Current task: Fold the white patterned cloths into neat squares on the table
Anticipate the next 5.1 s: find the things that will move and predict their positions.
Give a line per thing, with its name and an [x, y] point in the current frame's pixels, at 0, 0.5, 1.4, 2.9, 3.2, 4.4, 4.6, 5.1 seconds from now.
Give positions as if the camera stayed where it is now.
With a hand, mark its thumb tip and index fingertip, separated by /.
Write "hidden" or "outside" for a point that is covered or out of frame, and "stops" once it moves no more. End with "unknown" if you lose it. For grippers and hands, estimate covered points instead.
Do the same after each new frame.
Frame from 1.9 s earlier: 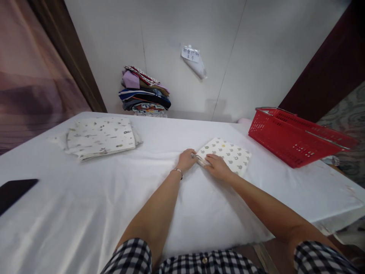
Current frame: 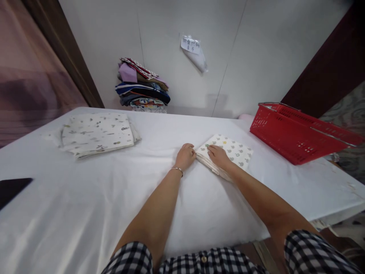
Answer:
left hand: [194, 154]/[196, 156] [195, 154]/[196, 150] [197, 156]/[199, 151] [204, 157]/[203, 150] [204, 157]/[204, 150] [203, 153]/[205, 152] [202, 153]/[205, 154] [207, 158]/[209, 156]
right hand: [209, 151]/[206, 149] [209, 151]/[206, 148] [208, 153]/[205, 148] [212, 177]/[210, 162] [224, 178]/[223, 162] [244, 150]/[250, 147] [243, 148]/[243, 147] [234, 135]/[237, 130]

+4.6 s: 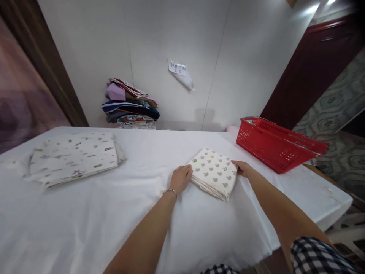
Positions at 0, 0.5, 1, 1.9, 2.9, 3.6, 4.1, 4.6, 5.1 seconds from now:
folded white cloth with grey motifs: [213, 173] [212, 163] [211, 163] [211, 162] [212, 163] [213, 163] [213, 163] [208, 163] [207, 167]
left hand: [192, 171]/[195, 171] [196, 176]/[199, 173] [196, 175]/[198, 178] [196, 173]/[195, 180] [196, 173]/[197, 176] [196, 172]/[196, 175] [195, 166]/[188, 164] unknown
right hand: [231, 162]/[232, 160] [222, 149]/[224, 144] [199, 161]/[198, 155] [195, 157]/[195, 152] [201, 156]/[201, 151] [233, 161]/[234, 158] [231, 167]/[234, 166] [224, 172]/[224, 166] [227, 170]/[230, 163]

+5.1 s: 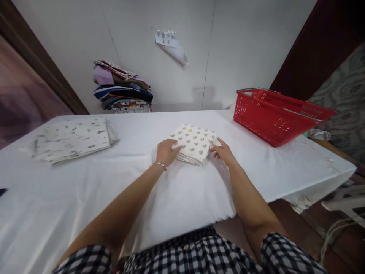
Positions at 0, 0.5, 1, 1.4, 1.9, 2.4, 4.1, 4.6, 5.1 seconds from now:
folded white cloth with grey motifs: [192, 143] [190, 142] [187, 142] [188, 143] [187, 143] [187, 144] [190, 147] [194, 141] [197, 136]
left hand: [180, 146]/[177, 143] [199, 165]/[199, 163] [196, 165]/[198, 158] [195, 165]/[197, 160] [195, 165]/[196, 164] [192, 157]/[192, 155] [173, 145]/[169, 138] [170, 145]/[168, 138] [174, 145]/[174, 140]

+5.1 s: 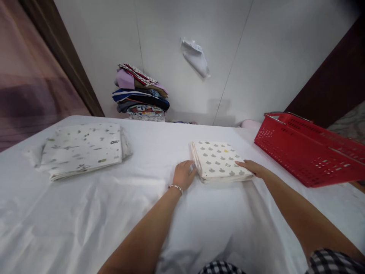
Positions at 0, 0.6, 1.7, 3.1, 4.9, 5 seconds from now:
left hand: [195, 170]/[195, 162] [197, 172]/[199, 174] [197, 172]/[201, 172] [194, 172]/[197, 167] [199, 172]/[201, 167] [199, 172]/[201, 167]
right hand: [236, 160]/[240, 161] [202, 162]/[204, 166] [202, 166]/[201, 167] [200, 167]/[200, 168] [196, 152]/[199, 156] [196, 153]/[199, 156]

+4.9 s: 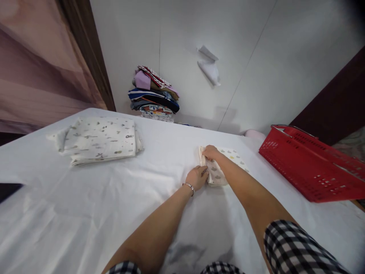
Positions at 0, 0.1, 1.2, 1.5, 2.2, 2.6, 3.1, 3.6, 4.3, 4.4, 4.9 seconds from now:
folded white cloth with grey motifs: [224, 164] [224, 164] [224, 163] [224, 164] [226, 165] [225, 165] [221, 165] [223, 165] [227, 166] [227, 166] [232, 175]
right hand: [203, 154]/[206, 158] [204, 155]/[206, 158] [203, 154]/[204, 155] [203, 155]/[202, 156] [203, 155]/[201, 152] [202, 154]/[201, 149] [223, 156]/[223, 151] [233, 161]/[234, 157] [244, 167]/[245, 170] [245, 169]/[245, 170] [251, 181]/[252, 180]

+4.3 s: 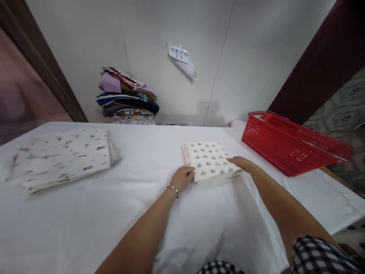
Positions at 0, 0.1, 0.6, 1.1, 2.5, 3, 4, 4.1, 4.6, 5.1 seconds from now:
folded white cloth with grey motifs: [211, 161] [211, 161] [216, 169] [217, 172] [200, 180] [205, 185] stops
right hand: [227, 159]/[229, 160] [228, 160]/[230, 161] [235, 171]/[237, 169] [234, 178]/[234, 178] [221, 176]/[221, 172] [230, 184]/[230, 175] [226, 213]/[222, 201] [223, 214]/[219, 201] [222, 210]/[216, 201] [218, 208]/[212, 199]

